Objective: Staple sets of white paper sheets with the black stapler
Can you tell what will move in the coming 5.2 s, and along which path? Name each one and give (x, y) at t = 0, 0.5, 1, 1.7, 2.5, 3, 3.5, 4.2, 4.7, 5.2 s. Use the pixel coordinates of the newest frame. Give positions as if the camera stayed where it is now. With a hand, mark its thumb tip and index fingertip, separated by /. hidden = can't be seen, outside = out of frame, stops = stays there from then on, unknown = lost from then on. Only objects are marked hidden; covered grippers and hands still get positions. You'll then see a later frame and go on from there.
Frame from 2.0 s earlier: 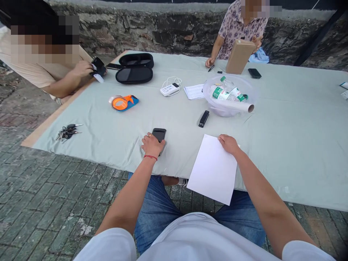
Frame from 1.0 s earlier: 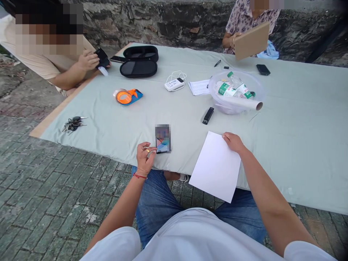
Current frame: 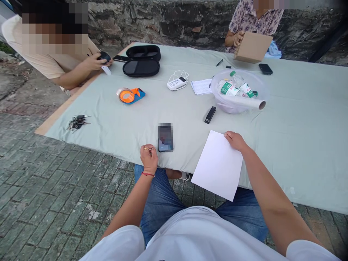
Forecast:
left hand: (152, 148)/(155, 148) (162, 145)/(161, 141) (162, 145)/(161, 140) (162, 145)/(161, 139) (157, 147)/(155, 141) (188, 153)/(190, 150) (210, 142)/(210, 144) (209, 143)/(208, 145) (209, 144)/(206, 147) (208, 144)/(206, 148)
right hand: (225, 135)/(225, 139) (225, 135)/(225, 139) (226, 135)/(225, 139) (225, 135)/(226, 139) (225, 135)/(226, 139) (223, 135)/(223, 139) (227, 129)/(226, 134) (214, 124)/(209, 123) (212, 125)/(212, 128) (213, 125)/(213, 128)

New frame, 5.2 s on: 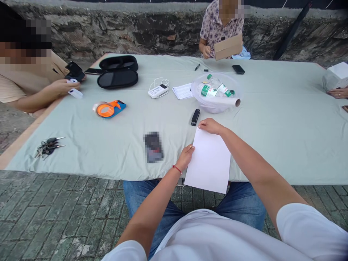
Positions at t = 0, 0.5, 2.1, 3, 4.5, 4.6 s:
stack of blank white paper: (209, 159) (202, 154) (199, 159) (199, 157) hidden (199, 150)
left hand: (197, 146)/(195, 150) (191, 142)/(189, 145) (189, 142)/(188, 146) (187, 142)/(185, 146) unknown
right hand: (199, 127)/(200, 130) (201, 121)/(199, 123) (193, 125)/(195, 126) (199, 127)/(200, 130) (201, 119)/(201, 120) (201, 114)/(200, 114)

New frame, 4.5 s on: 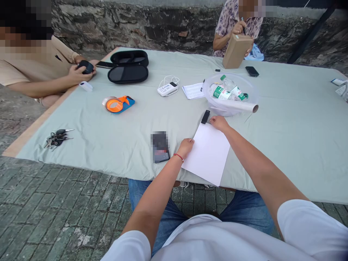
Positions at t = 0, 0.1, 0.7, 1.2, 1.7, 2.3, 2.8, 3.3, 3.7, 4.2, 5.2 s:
stack of blank white paper: hidden (207, 154) (207, 154) (207, 155) (207, 155) (207, 155) (207, 154) (207, 155) (206, 155) (206, 163) (206, 181)
right hand: (211, 121)/(210, 122) (211, 116)/(210, 116) (200, 118)/(199, 116) (200, 119)/(198, 115) (199, 118)/(199, 114) (199, 118)/(199, 115) (199, 117)/(199, 114) (199, 118)/(199, 115) (199, 118)/(198, 114) (201, 119)/(198, 115) (243, 192)/(239, 199)

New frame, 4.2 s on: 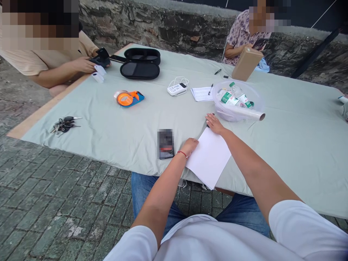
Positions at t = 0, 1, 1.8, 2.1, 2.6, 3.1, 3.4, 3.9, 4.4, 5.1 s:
stack of blank white paper: (209, 164) (209, 183) (218, 185) (217, 187) (221, 187) (242, 176) (229, 181) (236, 176) (226, 179) (241, 175)
right hand: (207, 121)/(204, 117) (243, 196)/(238, 202) (232, 189)/(224, 187) (231, 190)/(225, 188) (234, 194)/(230, 192) (255, 188)/(252, 182) (242, 186)/(237, 181) (250, 185)/(247, 182) (240, 184)/(235, 179) (255, 184)/(253, 180)

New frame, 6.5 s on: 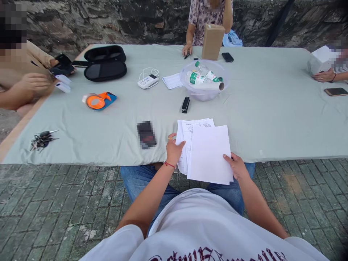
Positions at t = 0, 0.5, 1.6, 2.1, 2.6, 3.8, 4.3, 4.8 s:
stack of blank white paper: (210, 154) (220, 150) (231, 144) (240, 142) stops
printed form with round stamps: hidden hidden (190, 137) (176, 149) (176, 165) (188, 154) (189, 155) (187, 158)
printed form with round stamps: hidden (186, 142) (207, 132) (201, 137) hidden (188, 154) (190, 156) (192, 147)
right hand: (223, 155)/(222, 154) (233, 153)/(233, 152) (243, 147)/(243, 147) (220, 152)/(217, 140) unknown

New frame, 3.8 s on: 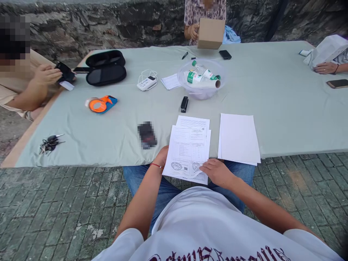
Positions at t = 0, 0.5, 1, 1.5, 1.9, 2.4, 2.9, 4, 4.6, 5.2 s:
printed form with round stamps: (188, 153) (189, 154) (187, 156) (188, 153) (190, 148) (190, 148) (179, 150) (187, 168) (198, 150) (194, 148)
printed form with round stamps: (188, 153) (190, 154) (193, 146) (193, 148) (224, 131) (242, 139) (205, 149) (196, 164) (200, 151) (195, 147)
white sheet with printed text: (194, 123) (194, 123) (194, 123) (194, 123) (194, 123) (194, 123) (194, 123) (194, 123) (179, 140) (185, 149)
left hand: (180, 147)/(179, 149) (179, 144)/(180, 146) (178, 145)/(177, 145) (179, 146)/(177, 144) (176, 143)/(177, 144) (176, 144)/(178, 144) (177, 145)/(180, 145) (190, 159)/(189, 159) (173, 152)/(169, 145) unknown
right hand: (207, 171)/(199, 170) (208, 173)/(199, 172) (224, 149)/(218, 151) (211, 162)/(213, 167) (248, 143)/(248, 140) (275, 125)/(271, 122) (189, 126)/(183, 125) (205, 150)/(205, 153) (217, 158)/(215, 157) (212, 155)/(209, 157)

